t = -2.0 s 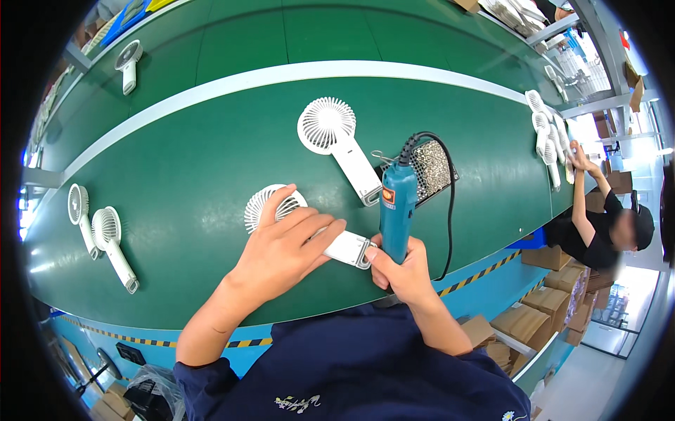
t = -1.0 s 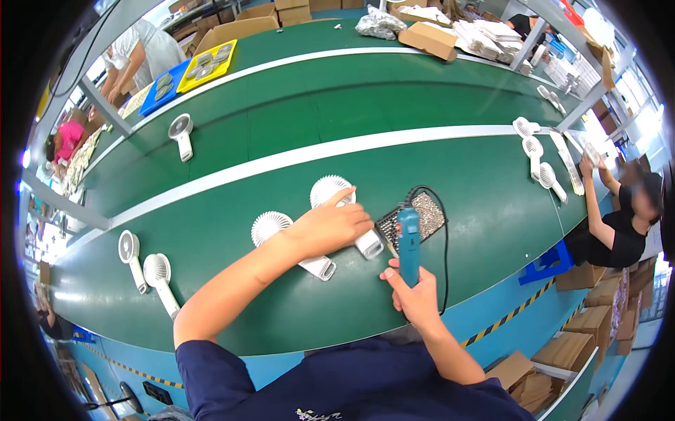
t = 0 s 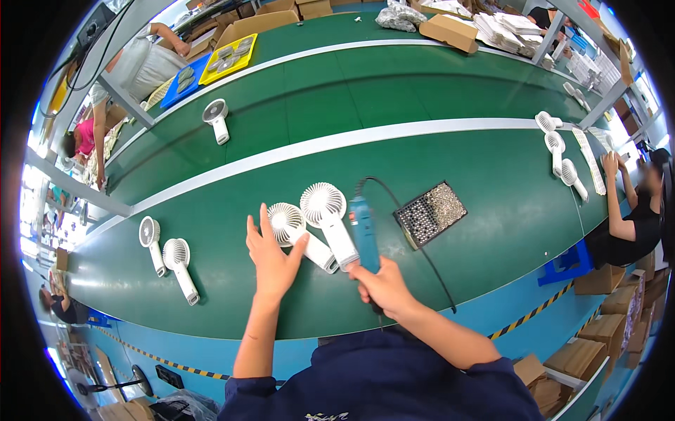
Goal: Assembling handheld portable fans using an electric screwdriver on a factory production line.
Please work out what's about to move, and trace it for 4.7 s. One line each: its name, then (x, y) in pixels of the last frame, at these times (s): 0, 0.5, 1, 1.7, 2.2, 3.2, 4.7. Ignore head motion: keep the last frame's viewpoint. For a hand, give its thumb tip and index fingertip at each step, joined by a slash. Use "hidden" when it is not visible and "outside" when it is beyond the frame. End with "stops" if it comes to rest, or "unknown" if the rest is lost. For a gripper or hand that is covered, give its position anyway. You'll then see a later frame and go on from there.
teal electric screwdriver: (365, 236) (329, 235) (544, 191) (573, 221) (575, 228) hidden (524, 188)
white handheld fan: (299, 236) (299, 226) (507, 138) (541, 156) stops
white handheld fan: (330, 221) (326, 212) (533, 166) (559, 173) stops
white handheld fan: (548, 122) (548, 122) (548, 122) (548, 122) (563, 140) (257, 158) (370, 219)
white handheld fan: (180, 266) (180, 266) (180, 266) (180, 266) (180, 266) (180, 266) (339, 193)
left hand: (305, 236)/(263, 206) (297, 246)/(263, 226) (493, 158)/(478, 134) (539, 129)/(533, 108) (556, 138)/(554, 127) (254, 165)/(248, 169) (369, 281)/(368, 238)
right hand: (349, 266)/(352, 268) (321, 267)/(321, 262) (526, 196)/(518, 192) (562, 224)/(557, 232) (563, 229)/(559, 233) (576, 215)/(566, 227) (550, 212)/(508, 161)

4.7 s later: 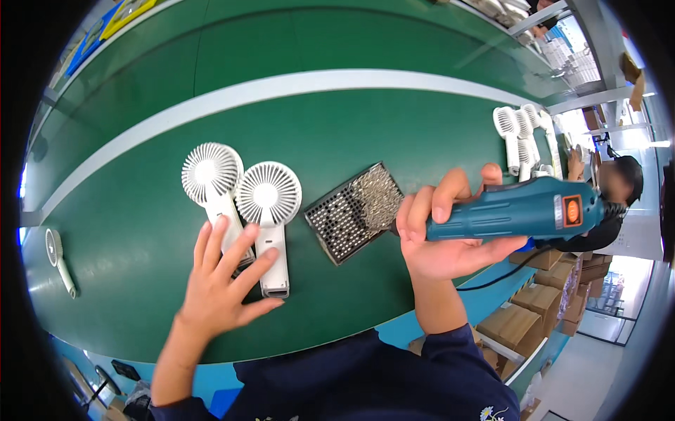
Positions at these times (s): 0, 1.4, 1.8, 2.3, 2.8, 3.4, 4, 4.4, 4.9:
teal electric screwdriver: (506, 213) (476, 215) (484, 203) (472, 232) (436, 261) (412, 284) (480, 219) (476, 207) (428, 296)
white handheld fan: (270, 219) (285, 203) (286, 203) (286, 202) (291, 199) (288, 200) (281, 202) (284, 202) (291, 198)
left hand: (278, 296)/(269, 246) (321, 266)/(300, 208) (321, 264)/(301, 207) (321, 261)/(303, 204) (327, 259)/(312, 202) (324, 258)/(310, 202) (319, 263)/(302, 204) (322, 264)/(304, 204) (328, 269)/(310, 201)
right hand: (531, 252)/(492, 168) (519, 259)/(474, 153) (523, 242)/(482, 144) (516, 285)/(475, 164) (481, 309)/(432, 189) (445, 340)/(404, 230) (519, 272)/(483, 156) (512, 259)/(472, 149) (478, 348)/(433, 240)

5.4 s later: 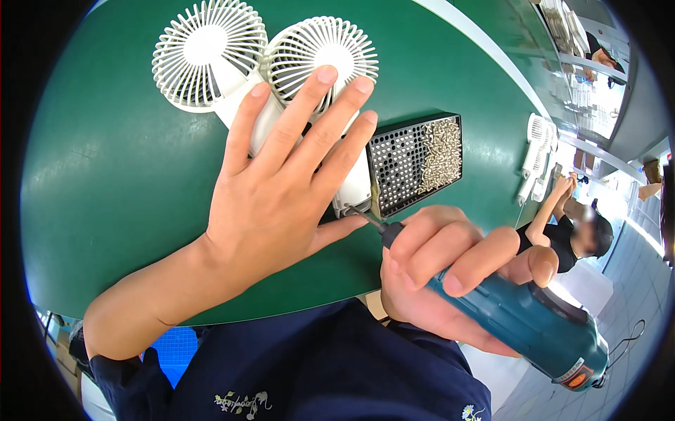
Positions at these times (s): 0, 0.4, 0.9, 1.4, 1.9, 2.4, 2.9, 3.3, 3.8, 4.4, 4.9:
teal electric screwdriver: (506, 310) (502, 322) (497, 338) (550, 268) (548, 207) (549, 197) (516, 322) (516, 279) (514, 283) (562, 203) (558, 194)
white handheld fan: (232, 89) (232, 89) (232, 89) (232, 89) (232, 89) (232, 89) (250, 97) (262, 92) (254, 96) stops
left hand: (336, 218)/(365, 122) (339, 216)/(365, 122) (345, 214)/(366, 127) (344, 219)/(364, 135) (340, 214)/(350, 136) (329, 225)/(354, 119) (299, 206)/(336, 120) (309, 199)/(346, 119) (306, 202)/(340, 120) (301, 204)/(337, 119) unknown
right hand: (524, 362)/(559, 266) (506, 382)/(556, 283) (486, 397)/(539, 290) (551, 317)/(592, 228) (550, 259)/(567, 153) (549, 248)/(544, 143) (538, 386)/(600, 279) (542, 355)/(604, 209) (539, 356)/(598, 204) (572, 272)/(526, 159) (561, 251)/(544, 132)

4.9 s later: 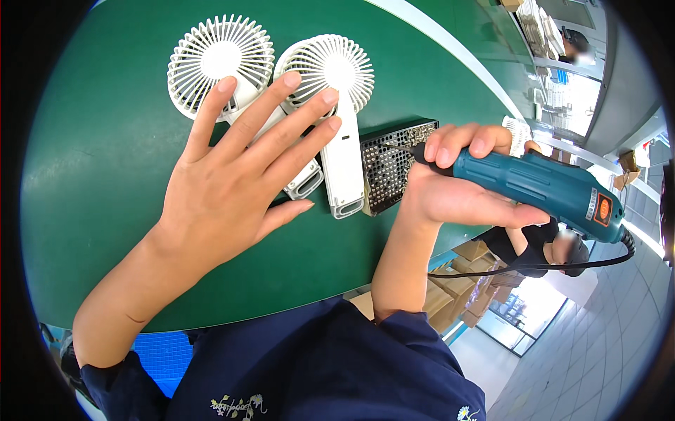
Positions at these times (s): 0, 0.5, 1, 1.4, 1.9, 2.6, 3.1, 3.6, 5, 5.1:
teal electric screwdriver: (527, 182) (521, 171) (534, 213) (483, 289) (479, 272) (477, 277) (424, 218) (332, 227) (466, 234) (490, 244)
white handheld fan: (252, 102) (253, 102) (253, 103) (252, 100) (252, 102) (252, 100) (203, 202) (263, 319) (487, 230) (517, 201)
right hand: (535, 232)/(512, 130) (544, 218)/(529, 132) (540, 272)/(517, 172) (517, 346)/(555, 216) (512, 336)/(542, 196) (505, 345)/(526, 213) (359, 253)/(360, 225) (292, 273)/(289, 267) (431, 242)/(420, 244) (479, 233)/(469, 234)

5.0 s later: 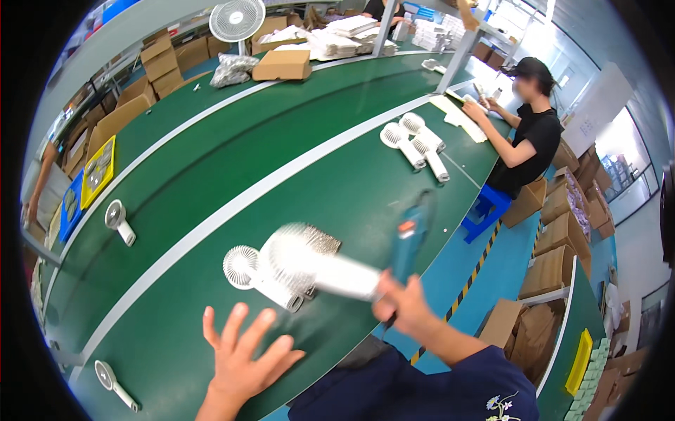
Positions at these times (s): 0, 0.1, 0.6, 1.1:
teal electric screwdriver: (407, 244) (460, 214) (471, 167) (362, 307)
white handheld fan: (256, 277) (256, 277) (248, 292) (296, 346)
white handheld fan: (316, 265) (407, 184) (452, 143) (457, 134)
left hand: (286, 348)/(282, 332) (258, 326)/(262, 300) (246, 309)/(251, 290) (303, 364)/(302, 338)
right hand: (381, 277)/(383, 283) (441, 221)/(438, 229) (461, 160)/(460, 164) (357, 337)/(355, 323)

